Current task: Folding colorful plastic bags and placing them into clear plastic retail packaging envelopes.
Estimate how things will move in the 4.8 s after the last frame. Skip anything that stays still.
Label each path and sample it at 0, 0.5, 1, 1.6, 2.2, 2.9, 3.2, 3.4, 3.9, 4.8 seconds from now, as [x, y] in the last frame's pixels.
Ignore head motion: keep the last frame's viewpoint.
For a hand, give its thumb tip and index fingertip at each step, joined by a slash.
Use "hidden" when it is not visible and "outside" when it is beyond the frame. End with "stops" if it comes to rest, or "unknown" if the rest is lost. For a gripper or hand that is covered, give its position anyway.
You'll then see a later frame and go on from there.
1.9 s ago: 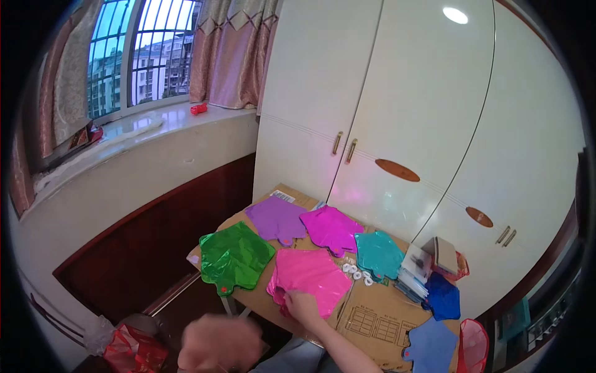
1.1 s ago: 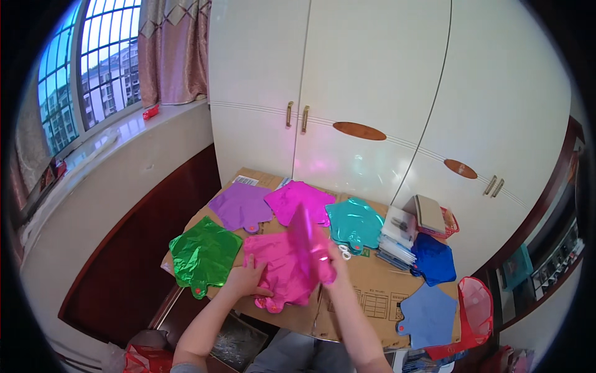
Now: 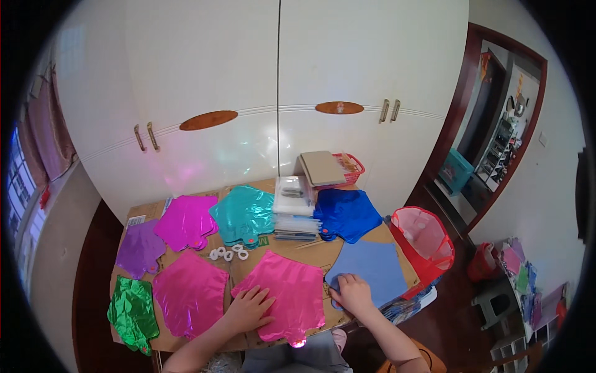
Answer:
light blue foil star balloon: [369, 271] [369, 270] [367, 274] [425, 193] [347, 205] [350, 207] [348, 209] [348, 208] [351, 211] [398, 153]
dark blue foil star balloon: [346, 214] [346, 214] [346, 214] [346, 214] [346, 214] [346, 214] [346, 214] [346, 214] [330, 223] [399, 127]
left hand: [273, 317]/[273, 297] [322, 293]/[326, 274] [331, 292]/[339, 286] [334, 292]/[338, 281] [345, 294]/[348, 275] [340, 264]/[336, 244] [333, 259]/[329, 241] [331, 255]/[328, 239] [330, 249]/[330, 233] [330, 241]/[333, 219]
right hand: [334, 288]/[341, 280] [342, 280]/[346, 282] [390, 261]/[390, 261] [454, 152]/[451, 145] [327, 235]/[331, 230] [337, 228]/[344, 227] [325, 227]/[334, 225] [327, 224]/[333, 224] [325, 222]/[330, 222] [377, 151]/[372, 142]

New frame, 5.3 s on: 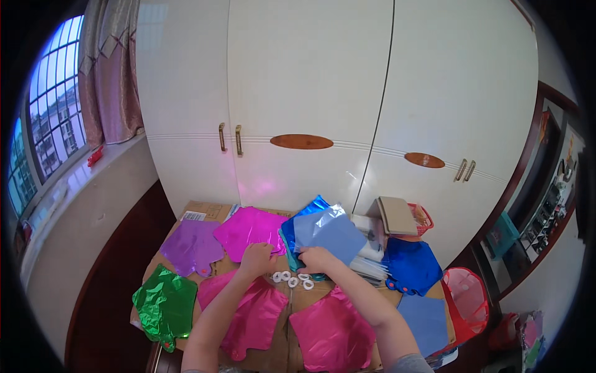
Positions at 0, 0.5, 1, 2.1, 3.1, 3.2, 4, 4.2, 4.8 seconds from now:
light blue foil star balloon: [329, 235] [328, 242] [327, 241] hidden [264, 222] [250, 235] [255, 231] [260, 228] [266, 222]
dark blue foil star balloon: [303, 219] [299, 226] [297, 225] hidden [235, 213] [203, 240] [215, 239] [219, 235] [220, 223]
teal foil star balloon: [292, 256] [291, 255] [291, 253] [350, 202] hidden hidden hidden hidden hidden
magenta foil star balloon: [250, 232] [250, 232] [250, 232] [250, 232] [250, 232] [250, 232] [249, 258] [251, 252] [252, 235]
left hand: [275, 257]/[271, 248] [279, 256]/[278, 246] [276, 254]/[273, 255] [295, 261]/[296, 257] [231, 258]/[230, 254] [224, 266]/[223, 263] [241, 261]/[241, 256] stops
right hand: [301, 266]/[304, 262] [297, 267]/[302, 262] [299, 262]/[303, 261] [372, 187]/[370, 189] [250, 248]/[250, 245] [240, 266]/[241, 263] [248, 254]/[255, 253] [256, 251]/[258, 250] [256, 241]/[260, 242]

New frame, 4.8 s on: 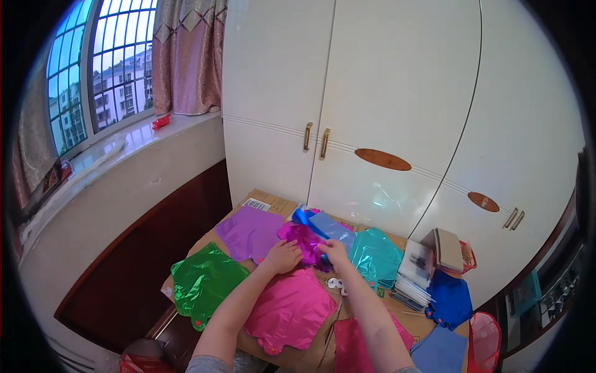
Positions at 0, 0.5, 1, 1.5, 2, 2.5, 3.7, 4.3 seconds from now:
light blue foil star balloon: [331, 228] [378, 174] [252, 230] [256, 230] [259, 228] [266, 226] [330, 174] [217, 285]
dark blue foil star balloon: [305, 220] [262, 227] [218, 234] [225, 232] [231, 229] [239, 224] hidden [178, 291]
magenta foil star balloon: [312, 238] [368, 173] hidden hidden hidden hidden hidden hidden
purple foil star balloon: [250, 232] [250, 232] hidden hidden hidden [251, 245] [320, 194] hidden
green foil star balloon: [206, 282] [206, 282] [206, 282] [213, 285] [217, 295] [213, 293] [213, 293] [193, 323]
left hand: [300, 258]/[299, 253] [298, 257]/[295, 248] [228, 258]/[224, 247] [202, 262]/[196, 253] [217, 264]/[213, 254] [242, 248]/[241, 245] [240, 251]/[246, 240] [191, 315]/[191, 317]
right hand: [316, 245]/[320, 246] [377, 187]/[377, 182] [243, 258]/[245, 257] [245, 253]/[248, 254] [246, 252]/[253, 250] [255, 244]/[257, 244] [329, 168]/[331, 166] [208, 325]/[208, 323]

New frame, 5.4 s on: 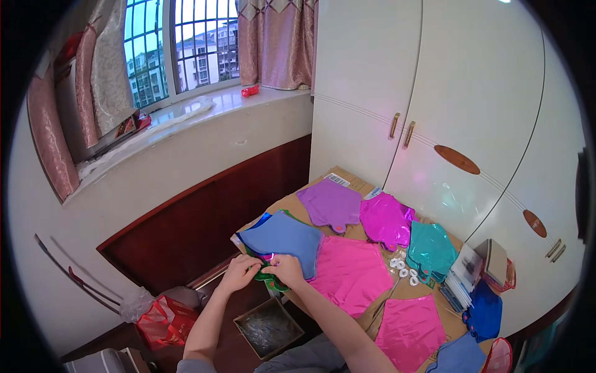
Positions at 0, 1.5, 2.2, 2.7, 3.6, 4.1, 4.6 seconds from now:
pink foil star balloon: [411, 331] [411, 331] hidden hidden [393, 344] hidden hidden
light blue foil star balloon: [287, 241] [416, 335] [401, 339] [386, 347] [400, 354] [385, 343] [386, 344]
dark blue foil star balloon: [256, 227] [400, 304] [379, 309] [363, 315] [359, 315] [357, 314] hidden
green foil star balloon: [265, 275] [433, 297] [414, 297] hidden hidden hidden [360, 317]
left hand: [259, 266]/[259, 263] [382, 340]/[389, 331] [350, 358]/[356, 347] [356, 368]/outside [355, 371]/outside [355, 368]/outside [360, 362]/outside
right hand: [263, 270]/[273, 265] [371, 362]/[372, 359] [422, 327]/[435, 311] [412, 335]/[428, 323] [426, 309]/[422, 305] [411, 293]/[416, 304] [413, 300]/[414, 309]

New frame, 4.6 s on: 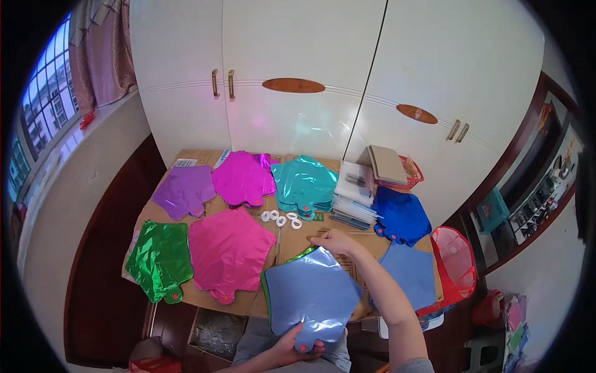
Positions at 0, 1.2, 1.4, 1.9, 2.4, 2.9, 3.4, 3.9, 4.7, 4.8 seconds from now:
light blue foil star balloon: [312, 295] [312, 293] [312, 289] [318, 274] [319, 268] [320, 272] [326, 274] stops
left hand: [300, 324]/[319, 334] [298, 318]/[320, 331] [307, 325]/[317, 330] [322, 306]/[327, 310] [321, 304]/[327, 306] [299, 277]/[295, 274] [301, 276]/[293, 275] [295, 297]/[291, 283] [312, 276]/[308, 274] [311, 277]/[307, 275]
right hand: [310, 240]/[319, 248] [315, 242]/[319, 247] [314, 242]/[319, 244] [320, 228]/[324, 225] [309, 267]/[309, 251] [307, 268]/[305, 251] [304, 274]/[302, 253] [305, 271]/[304, 250] [313, 267]/[310, 255] [314, 265]/[311, 256]

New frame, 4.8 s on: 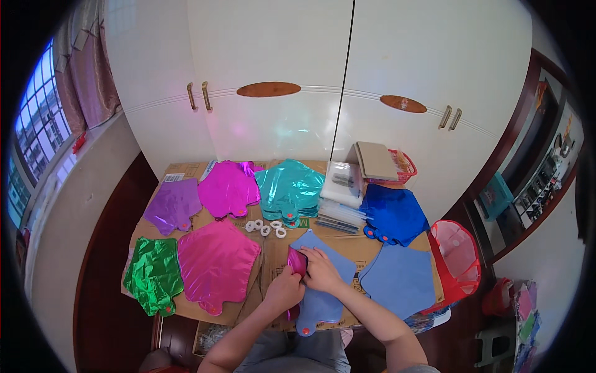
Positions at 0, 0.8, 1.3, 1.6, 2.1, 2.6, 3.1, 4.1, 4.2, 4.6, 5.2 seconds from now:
pink foil star balloon: [296, 264] [298, 283] [299, 283] [299, 283] [302, 280] [301, 280] [301, 284] [302, 290] stops
left hand: [301, 285]/[297, 283] [291, 289]/[296, 265] [295, 295]/[298, 261] [294, 296]/[296, 261] [292, 276]/[296, 252] [291, 290]/[294, 255] [299, 300]/[306, 260] unknown
right hand: [304, 272]/[301, 263] [306, 263]/[309, 260] [307, 264]/[310, 261] [306, 264]/[308, 255] [299, 302]/[301, 283] [301, 316]/[301, 290] [303, 320]/[303, 294] [321, 270]/[322, 254] [323, 267]/[329, 248] [345, 268]/[356, 242] outside/[556, 173]

